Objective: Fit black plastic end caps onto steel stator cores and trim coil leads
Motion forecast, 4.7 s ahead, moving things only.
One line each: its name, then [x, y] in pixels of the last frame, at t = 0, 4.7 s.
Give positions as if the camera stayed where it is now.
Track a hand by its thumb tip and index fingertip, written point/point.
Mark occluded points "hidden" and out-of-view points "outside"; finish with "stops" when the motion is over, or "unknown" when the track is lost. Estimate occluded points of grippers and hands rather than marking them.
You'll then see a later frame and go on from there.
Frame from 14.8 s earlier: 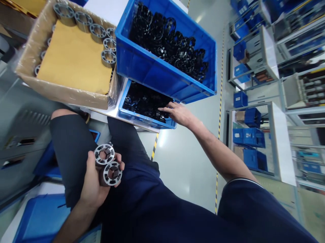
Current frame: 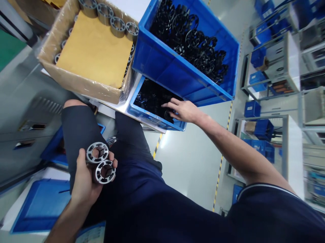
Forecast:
right hand: [170, 111]/[163, 106] [98, 184]/[75, 170]

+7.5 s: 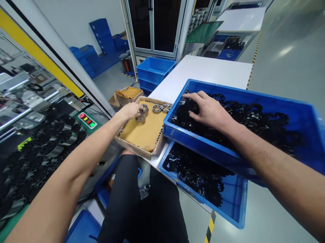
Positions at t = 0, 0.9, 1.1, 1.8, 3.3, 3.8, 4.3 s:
pair of steel stator cores: [142, 113] [112, 176] outside outside outside outside outside
bunch of black plastic end caps: hidden [189, 150] [114, 224] outside outside outside [91, 230]
left hand: [143, 118]/[142, 114] [122, 143]/[138, 146] [97, 201]/[126, 189] [68, 242]/[97, 222] outside/[98, 208] outside/[99, 212] [80, 235]/[99, 208]
right hand: [190, 112]/[182, 97] [164, 148]/[177, 138] outside/[115, 221] outside/[78, 225] outside/[81, 235] outside/[81, 237] outside/[85, 216]

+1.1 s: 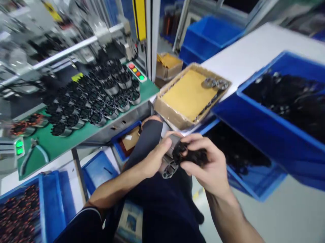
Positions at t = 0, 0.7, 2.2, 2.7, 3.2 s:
pair of steel stator cores: [170, 157] [145, 158] [144, 155] stops
bunch of black plastic end caps: [192, 155] [162, 162] [160, 163] [160, 164] [157, 155]
left hand: [169, 136]/[181, 140] [141, 156]/[158, 152] [148, 168]/[150, 145] [145, 174]/[153, 148] [141, 156]/[149, 146]
right hand: [178, 166]/[185, 155] [146, 175]/[155, 146] [146, 178]/[157, 154] [145, 181]/[156, 155] [147, 166]/[152, 144]

